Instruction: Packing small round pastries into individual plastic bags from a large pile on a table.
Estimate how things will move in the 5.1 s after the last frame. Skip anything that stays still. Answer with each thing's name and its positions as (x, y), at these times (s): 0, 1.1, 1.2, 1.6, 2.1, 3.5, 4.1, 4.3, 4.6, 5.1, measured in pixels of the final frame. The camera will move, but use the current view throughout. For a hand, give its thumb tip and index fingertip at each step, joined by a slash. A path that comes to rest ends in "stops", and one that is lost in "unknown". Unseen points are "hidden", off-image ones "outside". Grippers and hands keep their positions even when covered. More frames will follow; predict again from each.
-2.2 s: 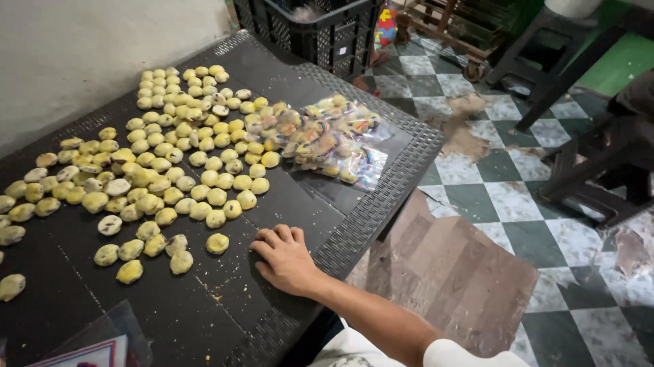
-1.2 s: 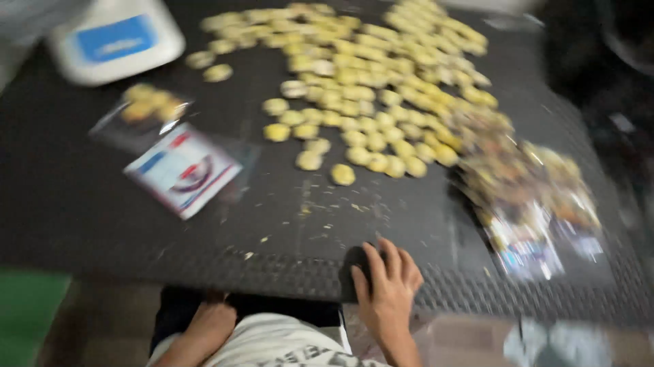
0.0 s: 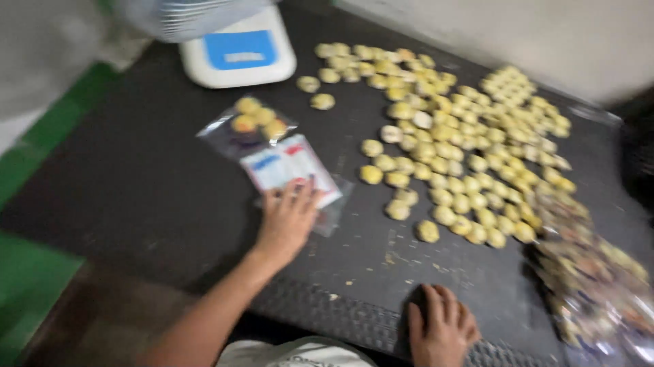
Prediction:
stack of printed plastic bags: (290, 176) (290, 176) (290, 176) (284, 162) (284, 164) (277, 176) stops
clear printed plastic bag: hidden hidden hidden (278, 161) (273, 166) (352, 203) (356, 210) (356, 211) (358, 212) (352, 211)
round pale yellow pastry: (398, 210) (398, 210) (398, 210) (398, 210) (398, 210) hidden (385, 254) (390, 262) hidden hidden
round speckled yellow pastry: (407, 197) (407, 197) (407, 197) (407, 197) (407, 197) (396, 206) (380, 245) (381, 245) hidden hidden
round yellow pastry: (427, 231) (427, 231) (427, 231) (427, 231) (427, 231) (427, 231) (427, 231) (427, 231) (427, 231) (426, 257)
left hand: (315, 211)/(321, 192) (292, 202)/(297, 199) (291, 199)/(296, 199) (294, 193)/(291, 190) (283, 191)/(277, 188) (353, 222)/(358, 220) (368, 238)/(374, 223) (371, 240)/(374, 221) (370, 242)/(377, 223) (369, 241)/(378, 226)
right hand: (412, 305)/(426, 284) (409, 306)/(423, 288) (409, 306)/(422, 287) (408, 307)/(421, 288) (310, 195)/(324, 177) (394, 218)/(405, 205) (374, 256)/(383, 236) (380, 266)/(397, 249) (369, 250)/(375, 240) (423, 267)/(434, 257)

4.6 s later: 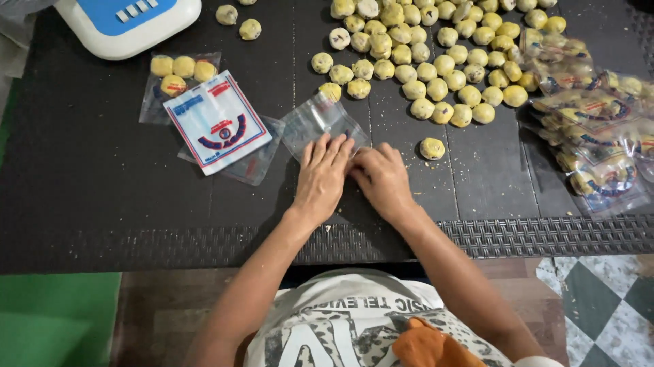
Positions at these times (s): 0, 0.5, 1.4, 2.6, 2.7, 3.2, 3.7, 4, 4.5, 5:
clear printed plastic bag: (326, 136) (321, 137) (308, 133) (306, 140) (308, 139) (317, 134) stops
round yellow pastry: (431, 149) (413, 158) (340, 142) (315, 108) stops
round yellow pastry: (359, 89) (359, 89) (359, 89) (356, 86) (355, 90) (341, 155) hidden hidden hidden hidden
round yellow pastry: (422, 108) (422, 108) (422, 108) (422, 108) (422, 108) (422, 108) (403, 141) (377, 164) (344, 159) hidden
round yellow pastry: (441, 113) (441, 113) (441, 113) (441, 113) (441, 113) (441, 113) (417, 150) (390, 174) (358, 168) (347, 153)
round yellow pastry: (461, 115) (461, 115) (461, 115) (461, 115) (461, 115) (461, 115) (430, 136) (411, 150) (376, 173) hidden
left hand: (349, 163)/(350, 140) (350, 162)/(352, 143) (331, 162)/(338, 141) (315, 170)/(325, 142) (321, 159)/(326, 135) (334, 147)/(334, 125) (329, 155)/(338, 132) (328, 156)/(338, 140) (345, 157)/(346, 139) (345, 160)/(347, 140)
right hand: (352, 171)/(354, 158) (414, 169)/(421, 154) (347, 156)/(352, 149) (352, 98)/(358, 85) (354, 101)/(361, 81) (354, 165)/(357, 145) (402, 155)/(416, 145) (372, 180)/(385, 163) (362, 183)/(372, 159) (363, 161)/(360, 150)

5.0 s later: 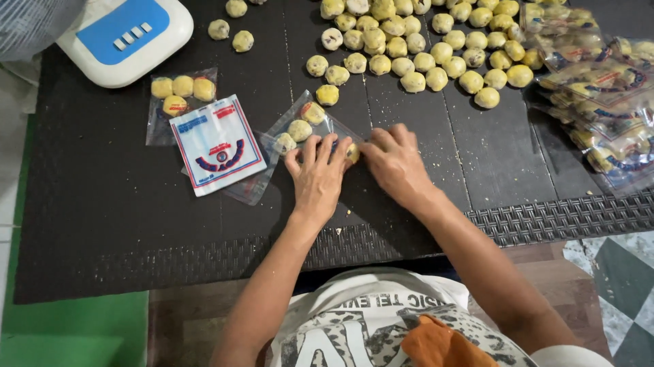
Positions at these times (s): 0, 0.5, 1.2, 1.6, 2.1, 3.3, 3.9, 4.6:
clear printed plastic bag: (315, 140) (307, 137) (318, 136) (319, 134) (374, 150) outside hidden hidden
clear printed plastic bag: hidden hidden hidden hidden hidden hidden (330, 179) (282, 108)
round pale yellow pastry: (299, 129) (299, 129) (316, 116) (324, 115) hidden hidden hidden hidden
round speckled yellow pastry: (284, 143) (284, 143) (296, 120) (302, 120) hidden hidden hidden hidden
round yellow pastry: (313, 113) (313, 113) (338, 111) (346, 111) hidden hidden hidden hidden
round yellow pastry: (350, 153) (339, 138) (343, 131) hidden hidden hidden hidden hidden
left hand: (348, 160)/(348, 140) (340, 157)/(339, 139) (327, 158)/(333, 128) (308, 155)/(315, 151) (271, 156)/(272, 140) (230, 177)/(232, 171) (337, 143)/(327, 146) (287, 144)/(285, 137)
right hand: (367, 159)/(362, 148) (348, 140)/(354, 138) (356, 164)/(359, 161) (342, 165)/(341, 158) (381, 143)/(382, 141) outside (372, 172)/(378, 163) (342, 155)/(337, 146)

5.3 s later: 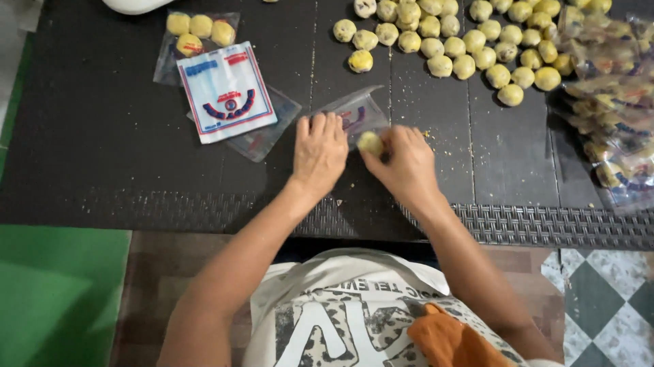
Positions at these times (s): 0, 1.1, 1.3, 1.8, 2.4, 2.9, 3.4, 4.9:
clear printed plastic bag: (347, 122) (339, 115) (342, 108) (342, 114) (339, 113) (337, 112) (340, 110) (323, 86)
round yellow pastry: (370, 144) hidden hidden hidden hidden hidden hidden (295, 90)
round bright yellow pastry: (360, 61) (364, 130) (350, 114) hidden hidden hidden hidden (313, 79)
round yellow pastry: (439, 66) (439, 66) (439, 66) (434, 103) (413, 126) (366, 136) (379, 135) (337, 62)
round pale yellow pastry: (431, 48) (431, 48) (431, 48) (430, 84) (433, 95) stops
left hand: (343, 135)/(339, 119) (347, 123)/(342, 103) (353, 122)/(344, 97) (351, 125)/(356, 106) (353, 124)/(351, 109) (353, 125)/(352, 104) (355, 122)/(355, 102) (318, 115)/(322, 85)
right hand: (366, 157)/(386, 144) (357, 138)/(375, 134) (396, 116)/(391, 110) (431, 104)/(445, 101) (403, 135)/(418, 123) (364, 150)/(375, 127) (371, 146)/(384, 127) (359, 109)/(353, 68)

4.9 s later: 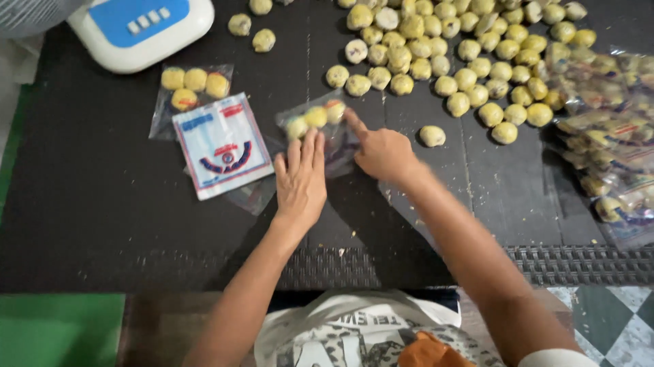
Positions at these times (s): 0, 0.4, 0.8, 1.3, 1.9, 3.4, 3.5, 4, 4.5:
clear printed plastic bag: (321, 135) (318, 137) (322, 141) (321, 141) (318, 146) (306, 142) (303, 141) (320, 136) (328, 135)
round yellow pastry: (334, 110) (323, 117) (323, 117) (323, 117) (323, 117) (323, 117) (323, 117) (338, 117) (347, 118)
round yellow pastry: (358, 85) (337, 77) hidden hidden hidden hidden hidden hidden hidden
round yellow pastry: (402, 85) (402, 85) (402, 85) (402, 85) (384, 167) hidden hidden (324, 142) (331, 143)
round speckled yellow pastry: (379, 77) (379, 77) (379, 77) (379, 77) (379, 77) hidden (341, 140) (346, 137) hidden
left hand: (317, 165)/(320, 136) (319, 167)/(322, 139) (340, 164)/(331, 142) (342, 166)/(334, 144) (339, 166)/(336, 141) (341, 165)/(340, 150) (338, 164)/(337, 151) (315, 160)/(317, 154) (319, 164)/(323, 164)
right hand: (358, 155)/(350, 114) (342, 102)/(342, 72) (360, 178)/(366, 152) (378, 162)/(365, 157) (382, 175)/(392, 160) (349, 159)/(355, 140) (347, 155)/(351, 144) (358, 157)/(351, 152) (336, 184)/(339, 168)

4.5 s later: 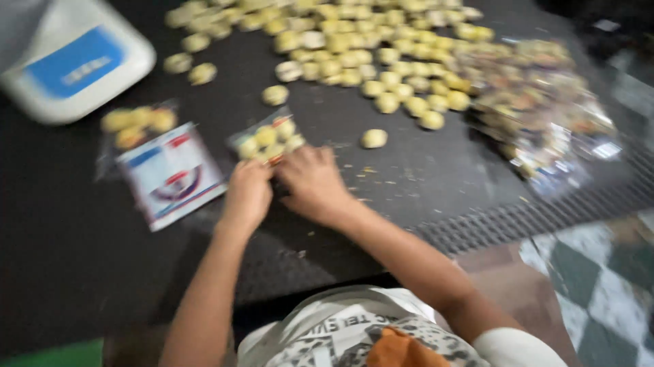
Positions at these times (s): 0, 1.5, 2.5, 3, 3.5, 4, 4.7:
clear printed plastic bag: hidden hidden (211, 156) (234, 143) (249, 142) (268, 138) (260, 133)
round pale yellow pastry: (374, 138) (374, 138) (374, 138) (374, 138) (374, 138) (340, 143) (293, 151)
round yellow pastry: (275, 95) (275, 95) (275, 95) (266, 97) (310, 151) (288, 161) hidden
left hand: (269, 175)/(274, 175) (186, 201)/(185, 205) (240, 183)/(230, 182) (257, 155)/(255, 157) (271, 160)/(270, 145) (295, 159)/(289, 140) (288, 153)/(286, 136)

